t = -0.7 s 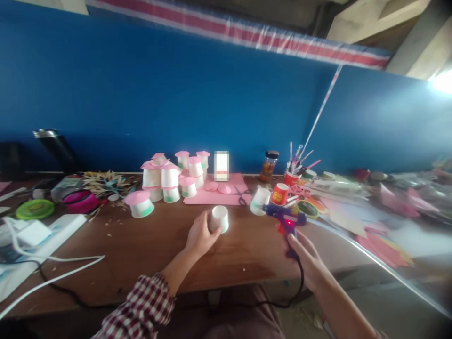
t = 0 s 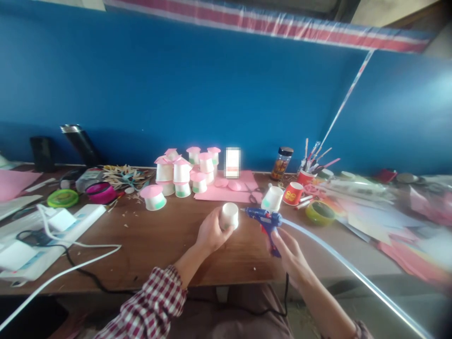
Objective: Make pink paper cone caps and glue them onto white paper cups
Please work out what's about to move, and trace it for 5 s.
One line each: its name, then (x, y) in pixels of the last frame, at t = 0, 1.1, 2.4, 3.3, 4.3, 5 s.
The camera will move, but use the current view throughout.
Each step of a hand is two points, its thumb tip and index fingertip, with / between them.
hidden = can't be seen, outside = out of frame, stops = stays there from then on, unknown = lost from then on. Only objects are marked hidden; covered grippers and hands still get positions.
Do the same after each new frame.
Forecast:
right hand: (273, 231)/(267, 240) (263, 237)/(258, 240) (266, 233)/(264, 241) (268, 234)/(270, 245) stops

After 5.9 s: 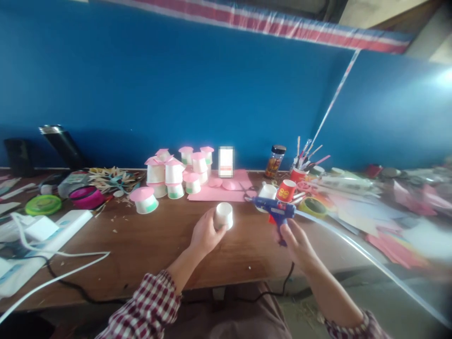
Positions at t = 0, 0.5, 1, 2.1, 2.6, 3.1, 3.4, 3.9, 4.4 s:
blue hot glue gun: (278, 211) (320, 206) hidden (320, 208) stops
pink paper cone cap: (229, 185) (229, 185) (229, 185) (227, 184) (226, 184) (231, 183) (224, 192) (224, 194) (226, 205)
left hand: (223, 224)/(218, 211) (224, 224)/(218, 209) (222, 224)/(217, 209) (222, 225)/(216, 210) (224, 226)/(216, 207) (220, 219)/(211, 203) (212, 196)/(214, 201) (215, 193)/(216, 196) (220, 200)/(217, 202)
right hand: (282, 223)/(279, 232) (328, 214)/(331, 210) unknown

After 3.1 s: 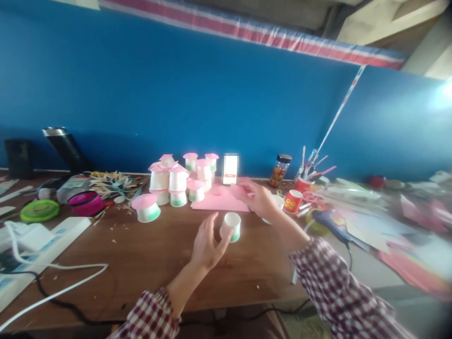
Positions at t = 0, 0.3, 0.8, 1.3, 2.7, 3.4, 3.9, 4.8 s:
pink paper cone cap: (239, 192) (234, 203) (235, 205) (236, 216) (234, 220) stops
left hand: (227, 231)/(218, 213) (222, 207)/(222, 211) (225, 204)/(225, 207) (229, 210)/(225, 213) (226, 216)/(222, 217) (234, 217)/(226, 214) (234, 221)/(227, 216) (234, 220)/(227, 216)
right hand: (239, 194)/(238, 185) (238, 210)/(233, 195) (249, 202)/(244, 200) (244, 208)/(243, 211) (241, 214)/(240, 214) (241, 214)/(240, 213) (242, 212)/(242, 215) (239, 217)/(240, 213)

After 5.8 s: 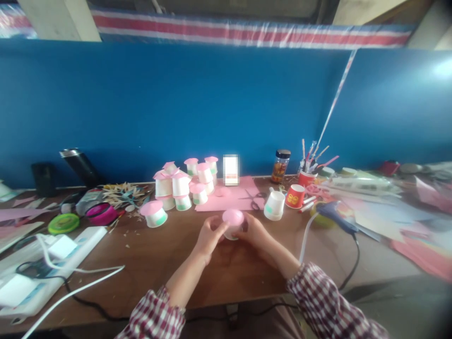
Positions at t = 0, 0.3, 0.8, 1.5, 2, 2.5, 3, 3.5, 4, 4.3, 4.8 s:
white paper cup with green print: (232, 231) (211, 222) (178, 219) (174, 217) stops
pink paper cone cap: (232, 218) (210, 208) (176, 208) (171, 207) stops
white paper cup with green print: (275, 204) (275, 204) (275, 204) (275, 204) (275, 204) (276, 203) (277, 201) (284, 191) (251, 221) (239, 216) (238, 216)
left hand: (226, 221)/(219, 218) (203, 242)/(200, 235) (191, 245)/(189, 238) (186, 244)/(182, 236) (189, 244)/(186, 238) (212, 245)/(209, 237) (256, 226)/(258, 221) (254, 227)/(252, 221) unknown
right hand: (234, 234)/(236, 217) (213, 228)/(215, 211) (177, 224)/(184, 211) (174, 221)/(185, 207) (217, 197)/(216, 193) (254, 200)/(253, 188) (274, 194)/(278, 183) (289, 179)/(295, 169) (265, 210)/(259, 216) (271, 222)/(268, 220) (337, 223)/(338, 212)

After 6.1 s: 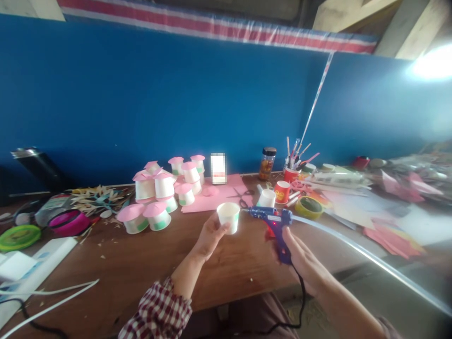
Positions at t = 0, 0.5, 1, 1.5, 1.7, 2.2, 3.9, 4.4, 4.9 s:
blue hot glue gun: (275, 222) (274, 223) (274, 226) (273, 225) (273, 227) (273, 228) (314, 206) stops
white paper cup with green print: (228, 218) (230, 219) (230, 220) (230, 220) (230, 220) (230, 219) hidden (196, 210) (195, 209)
right hand: (284, 229)/(267, 234) (282, 230)/(265, 239) (281, 234)/(265, 240) (280, 232)/(264, 240) (280, 234)/(264, 241) (281, 236)/(265, 244) (313, 205)/(320, 196) (230, 196)/(231, 198) unknown

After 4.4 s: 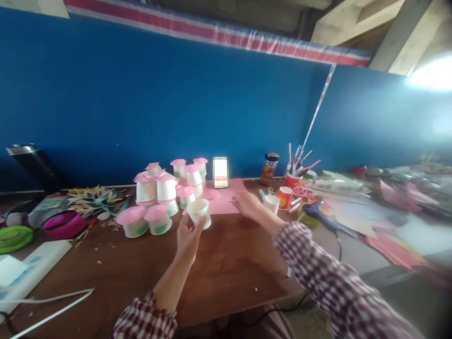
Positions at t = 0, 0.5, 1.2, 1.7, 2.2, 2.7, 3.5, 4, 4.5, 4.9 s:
white paper cup with green print: (199, 214) (198, 213) (209, 219) (211, 222) (211, 223) (211, 223) (212, 225) stops
pink paper cone cap: (212, 195) (214, 195) (217, 194) (213, 207) (214, 210) (213, 212) (216, 214) (219, 215) stops
left hand: (205, 218)/(200, 210) (203, 216)/(196, 209) (212, 219)/(208, 213) (213, 221)/(203, 208) (214, 222)/(202, 209) (217, 222)/(214, 214) (219, 228)/(213, 215) (219, 230)/(212, 215) (220, 230)/(215, 215) (220, 230)/(216, 216)

